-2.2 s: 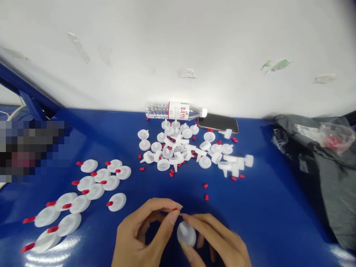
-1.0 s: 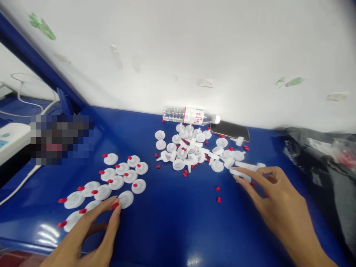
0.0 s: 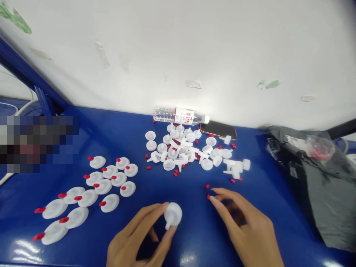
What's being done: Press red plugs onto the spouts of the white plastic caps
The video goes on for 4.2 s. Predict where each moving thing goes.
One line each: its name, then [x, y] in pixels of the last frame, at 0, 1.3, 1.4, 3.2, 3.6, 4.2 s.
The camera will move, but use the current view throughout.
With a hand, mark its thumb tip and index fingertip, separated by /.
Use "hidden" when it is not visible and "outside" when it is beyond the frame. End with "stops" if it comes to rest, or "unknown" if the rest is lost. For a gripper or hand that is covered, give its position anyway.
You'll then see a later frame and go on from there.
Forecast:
white spout cap: hidden [179, 212] [178, 212] [118, 214] stops
white spout cap: [206, 164] [206, 164] [206, 164] [205, 164] [175, 223] [164, 211]
small red plug: [209, 197] [190, 221] [187, 223] [112, 217] stops
small red plug: [207, 187] [207, 187] [207, 187] [207, 187] [207, 187] [200, 198]

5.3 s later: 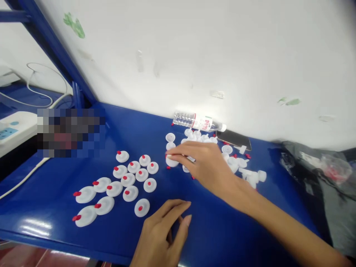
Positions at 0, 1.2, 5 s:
white spout cap: [172, 160] [150, 150] [150, 150]
white spout cap: [170, 146] [177, 204] [165, 186]
small red plug: [169, 155] [149, 146] [149, 146]
left hand: [187, 217]/[194, 205] [181, 216]/[174, 188] unknown
right hand: [172, 155]/[166, 157] [180, 199]/[178, 204] [197, 179]/[192, 177]

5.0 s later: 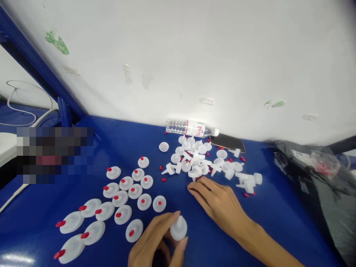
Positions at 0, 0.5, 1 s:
small red plug: hidden [196, 213] [188, 223]
right hand: [194, 190]/[189, 188] [189, 216]/[186, 210] [184, 230]/[185, 230]

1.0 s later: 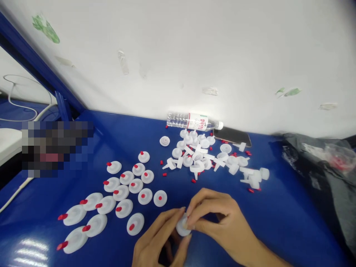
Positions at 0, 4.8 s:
white spout cap: [184, 225] [185, 197]
small red plug: [188, 220] [186, 198]
small red plug: [194, 180] [198, 215]
right hand: [185, 226]/[185, 227] [198, 214]/[194, 213]

